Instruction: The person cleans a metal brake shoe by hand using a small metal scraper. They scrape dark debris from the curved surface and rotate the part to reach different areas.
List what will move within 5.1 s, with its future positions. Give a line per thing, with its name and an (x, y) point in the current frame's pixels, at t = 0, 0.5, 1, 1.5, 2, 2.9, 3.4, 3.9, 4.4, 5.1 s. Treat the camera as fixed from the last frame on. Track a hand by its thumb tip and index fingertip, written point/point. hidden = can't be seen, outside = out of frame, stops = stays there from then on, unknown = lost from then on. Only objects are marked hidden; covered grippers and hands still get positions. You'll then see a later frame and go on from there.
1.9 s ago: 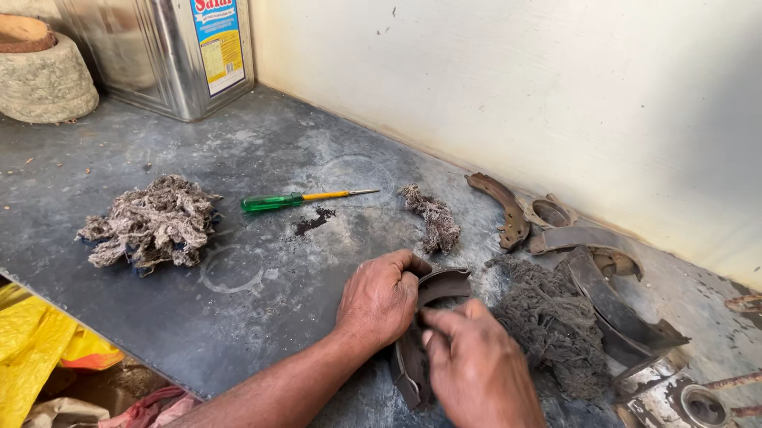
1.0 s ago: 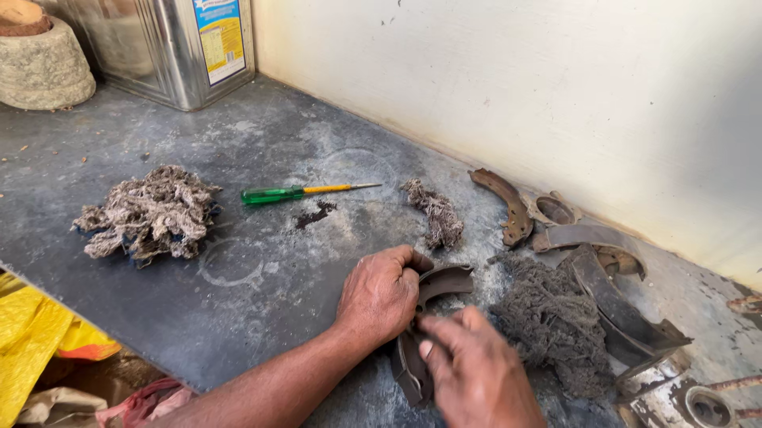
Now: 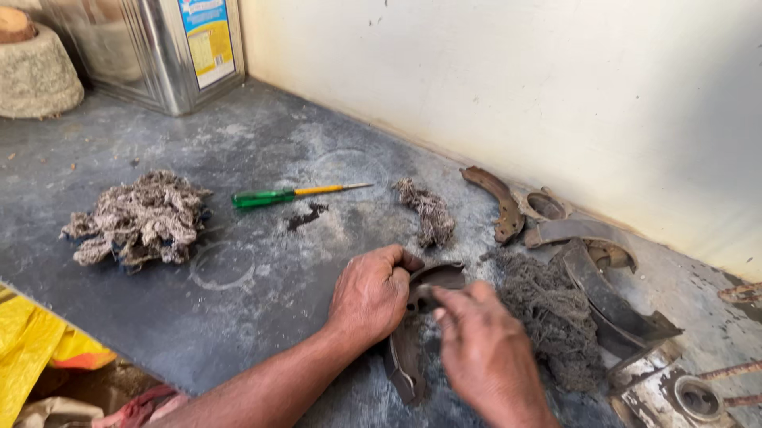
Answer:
dark curved metal brake shoe: (416, 297) (421, 294) (406, 321) (412, 325) (411, 324) (417, 312) (420, 309) (436, 297) (432, 295) (432, 291)
small flat metal scraper: (429, 297) (482, 305) (476, 312) (464, 305) (437, 315) (439, 308) (427, 338) (425, 319) (407, 329) (401, 343)
left hand: (396, 275)/(413, 265) (415, 284)/(416, 276) (422, 358)/(398, 297) outside/(397, 299) outside/(395, 298) outside/(399, 293) (408, 424)/(403, 283) (384, 402)/(415, 283) (386, 379)/(410, 280) (385, 380)/(411, 278)
right hand: (438, 318)/(437, 299) (484, 320)/(490, 294) (477, 331)/(483, 306) (466, 321)/(473, 298) (437, 325)/(441, 308) (441, 323)/(451, 304) (422, 349)/(424, 324) (429, 338)/(440, 318) (411, 338)/(416, 314) (411, 355)/(410, 322)

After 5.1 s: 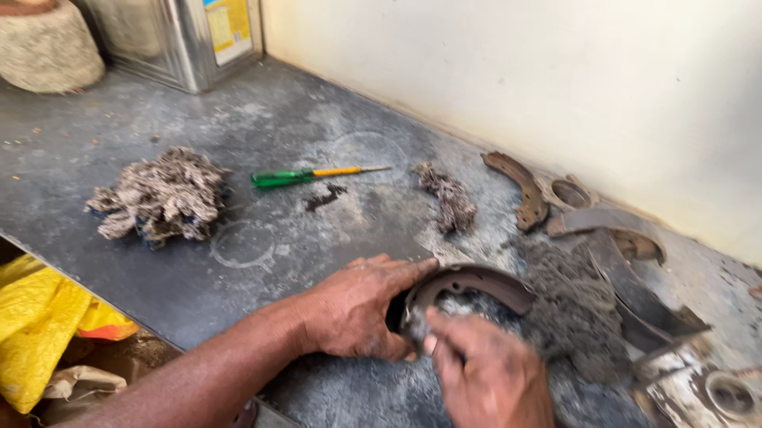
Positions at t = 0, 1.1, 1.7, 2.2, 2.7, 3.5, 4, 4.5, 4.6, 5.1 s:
dark curved metal brake shoe: (456, 277) (456, 277) (459, 279) (457, 278) (458, 283) (458, 277) (462, 281) (472, 279) (470, 282) (458, 274)
small flat metal scraper: (423, 328) (421, 336) (422, 334) (418, 333) (434, 318) (435, 324) (425, 340) hidden hidden hidden
right hand: (433, 340)/(433, 307) (430, 353)/(432, 325) (431, 347)/(433, 322) (427, 343)/(429, 319) (441, 330)/(448, 302) (441, 338)/(451, 309) (430, 354)/(433, 325) (369, 396)/(371, 360) (366, 402)/(369, 364) (374, 389)/(377, 351)

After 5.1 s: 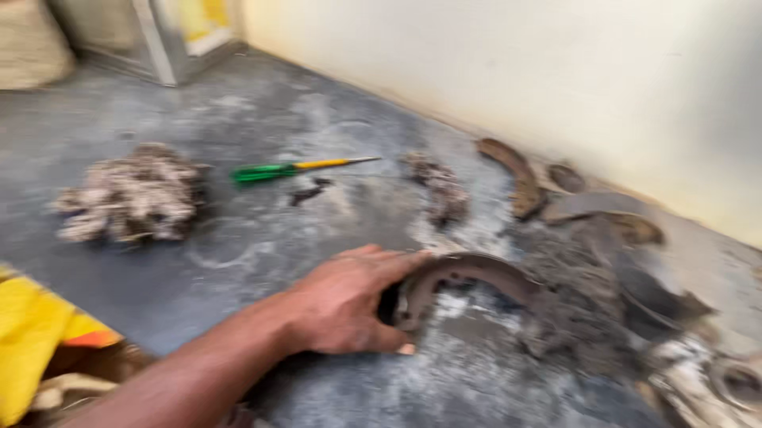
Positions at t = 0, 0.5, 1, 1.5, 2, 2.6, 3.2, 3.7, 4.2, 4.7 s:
dark curved metal brake shoe: (456, 267) (451, 279) (457, 272) (459, 269) (444, 279) (452, 281) (454, 277) (460, 274) (455, 266) (457, 274)
small flat metal scraper: hidden (457, 338) (433, 311) (441, 291) (486, 303) (498, 295) (489, 289) (447, 310) (455, 292) (438, 320)
left hand: (399, 357)/(421, 251) (403, 366)/(427, 260) (406, 363)/(426, 256) (408, 363)/(426, 256) (408, 376)/(423, 269) (410, 392)/(426, 268) (412, 389)/(432, 267) (415, 390)/(428, 267) (409, 381)/(428, 260) (408, 383)/(425, 262)
right hand: (370, 394)/(373, 353) (451, 347)/(450, 317) (439, 327)/(441, 301) (446, 308)/(447, 284) (493, 324)/(490, 280) (498, 313)/(502, 272) (497, 314)/(497, 278) (459, 332)/(457, 291) (468, 327)/(466, 289) (441, 331)/(434, 286)

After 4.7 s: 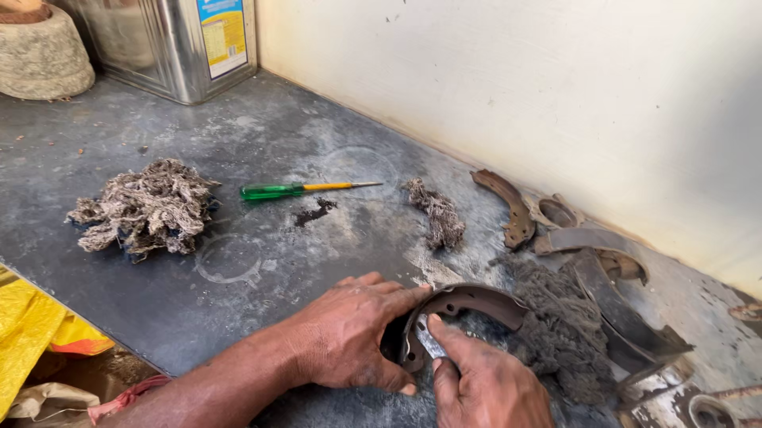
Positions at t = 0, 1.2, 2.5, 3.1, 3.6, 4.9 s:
dark curved metal brake shoe: (450, 297) (457, 297) (458, 300) (457, 298) (436, 291) (433, 299)
small flat metal scraper: (430, 340) (432, 341) (434, 343) (429, 346) (420, 348) (471, 305)
left hand: (400, 398)/(420, 284) (407, 398)/(427, 286) (447, 310)/(430, 293) (446, 296)/(449, 282) (427, 292)/(432, 273) (421, 305)/(431, 282)
right hand: (433, 350)/(428, 308) (445, 365)/(439, 323) (446, 362)/(439, 320) (442, 364)/(436, 327) (433, 366)/(425, 325) (476, 323)/(477, 287)

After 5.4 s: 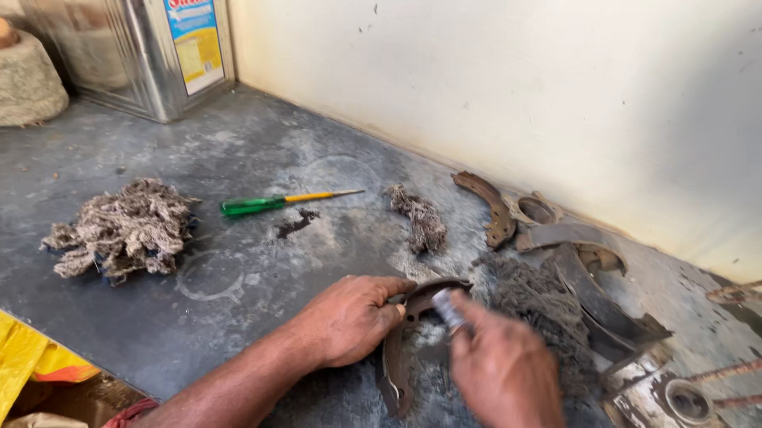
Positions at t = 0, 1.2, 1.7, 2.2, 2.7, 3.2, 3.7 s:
small flat metal scraper: (450, 310) (438, 317) (428, 318) (426, 319) (435, 317) (433, 313) (409, 348)
right hand: (464, 339)/(461, 302) (451, 337)/(451, 307) (441, 332)/(439, 299) (440, 334)/(436, 305) (445, 332)/(442, 295) (448, 341)/(445, 311) (421, 358)/(410, 319)

